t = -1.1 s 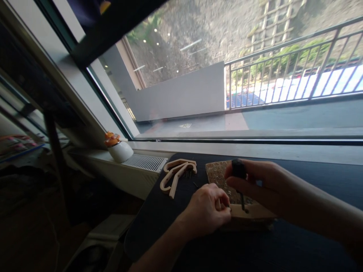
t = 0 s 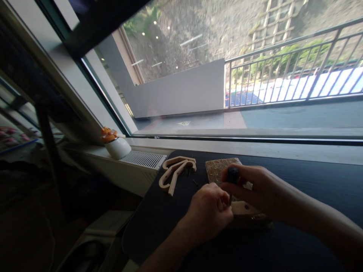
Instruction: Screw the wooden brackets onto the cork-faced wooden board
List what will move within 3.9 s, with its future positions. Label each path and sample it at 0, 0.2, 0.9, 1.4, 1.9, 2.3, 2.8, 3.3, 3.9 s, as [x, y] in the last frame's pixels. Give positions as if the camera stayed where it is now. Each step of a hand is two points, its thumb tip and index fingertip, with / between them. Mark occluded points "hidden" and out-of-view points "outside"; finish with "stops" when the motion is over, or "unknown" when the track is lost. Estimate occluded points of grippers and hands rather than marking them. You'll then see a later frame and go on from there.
left hand: [227, 209]/[227, 213] [228, 209]/[227, 212] [228, 209]/[227, 208] [233, 213]/[231, 207] [232, 210]/[231, 207] [233, 211]/[229, 207] [232, 209]/[230, 208] [232, 209]/[229, 208] [235, 220]/[231, 208]
right hand: [223, 185]/[226, 190] [223, 186]/[228, 192] [224, 188]/[220, 183] [226, 183]/[211, 170] [229, 180]/[217, 169] [235, 178]/[218, 169] [232, 178]/[219, 167] stops

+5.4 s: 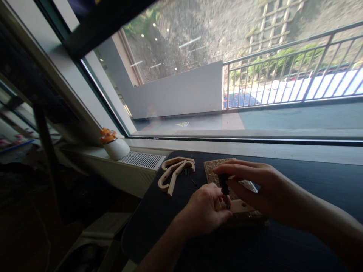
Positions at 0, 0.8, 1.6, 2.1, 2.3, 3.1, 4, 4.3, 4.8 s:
left hand: [233, 216]/[231, 205] [233, 217]/[231, 205] [232, 217]/[231, 204] [233, 217]/[229, 205] [233, 216]/[228, 206] [232, 217]/[229, 207] [229, 231]/[231, 197] [231, 228]/[232, 198] [228, 220]/[231, 203]
right hand: [230, 182]/[212, 173] [227, 182]/[212, 172] [229, 181]/[213, 175] [229, 180]/[215, 172] [226, 179]/[218, 172] [225, 180]/[222, 171] [225, 179]/[216, 173] [230, 180]/[214, 168] [229, 183]/[215, 176]

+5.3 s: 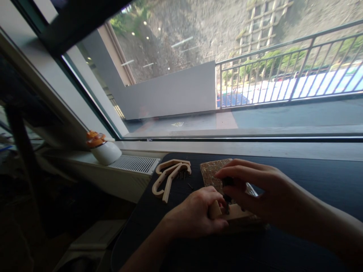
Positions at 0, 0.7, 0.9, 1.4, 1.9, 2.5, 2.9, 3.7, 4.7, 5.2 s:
right hand: [227, 190]/[214, 180] [225, 187]/[217, 180] [230, 190]/[213, 183] [227, 187]/[212, 178] [228, 185]/[213, 173] [231, 184]/[217, 172] [225, 188]/[216, 178] [223, 190]/[220, 182] [223, 191]/[217, 181] [226, 191]/[214, 180]

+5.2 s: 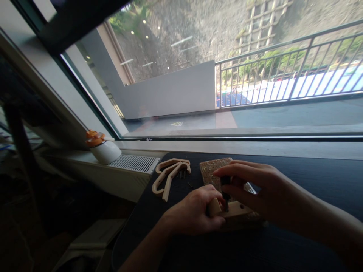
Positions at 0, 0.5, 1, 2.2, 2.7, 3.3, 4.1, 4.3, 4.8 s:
black-handled screwdriver: [226, 190] [225, 190] [228, 188] [220, 191] [218, 192] [215, 199] [225, 184] [224, 190] [223, 193]
curved wooden bracket: [238, 209] [237, 210] [239, 209] [231, 214] [227, 214] [237, 209] [240, 210] [238, 211] [236, 213]
right hand: [225, 188]/[213, 178] [222, 187]/[213, 180] [224, 187]/[218, 176] [217, 194]/[211, 186] [217, 196]/[208, 186] [213, 203]/[204, 201] [221, 178]/[214, 170] [226, 187]/[211, 177] [224, 190]/[212, 181]

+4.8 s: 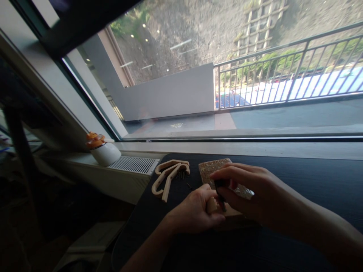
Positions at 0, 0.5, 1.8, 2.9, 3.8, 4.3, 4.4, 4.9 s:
black-handled screwdriver: [220, 192] [220, 190] [221, 190] [223, 189] [221, 189] [231, 173] [238, 174] [228, 187]
right hand: [221, 189]/[210, 181] [223, 183]/[208, 177] [223, 185]/[209, 178] [224, 186]/[215, 178] [221, 186]/[209, 177] [227, 171]/[218, 156] [230, 169]/[219, 157] [226, 189]/[217, 186]

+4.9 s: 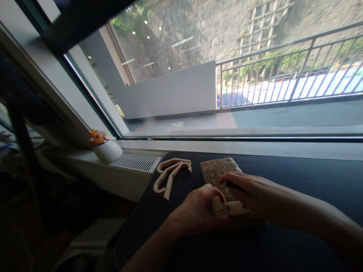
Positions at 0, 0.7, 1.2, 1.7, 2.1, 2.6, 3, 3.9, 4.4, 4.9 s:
black-handled screwdriver: [233, 186] [232, 201] [242, 185] [243, 187] [243, 183] [240, 191] [238, 195] [263, 175] [243, 190] [239, 188]
curved wooden bracket: [238, 208] [222, 206] [238, 209] [239, 210] [242, 207] [243, 210] [241, 213] [243, 209] stops
left hand: [228, 223]/[224, 205] [229, 221]/[222, 206] [227, 228]/[223, 207] [230, 225]/[226, 206] [229, 225]/[223, 208] [230, 228]/[223, 209] [229, 227]/[225, 209] [221, 236]/[224, 212] [222, 227]/[223, 214] [222, 227]/[222, 215]
right hand: [230, 189]/[221, 185] [231, 208]/[237, 214] [236, 188]/[232, 183] [221, 182]/[231, 191] [222, 177]/[231, 189] [222, 182]/[231, 193] [223, 183]/[231, 195] [240, 174]/[242, 180] [233, 189]/[235, 186] [228, 188]/[230, 186]

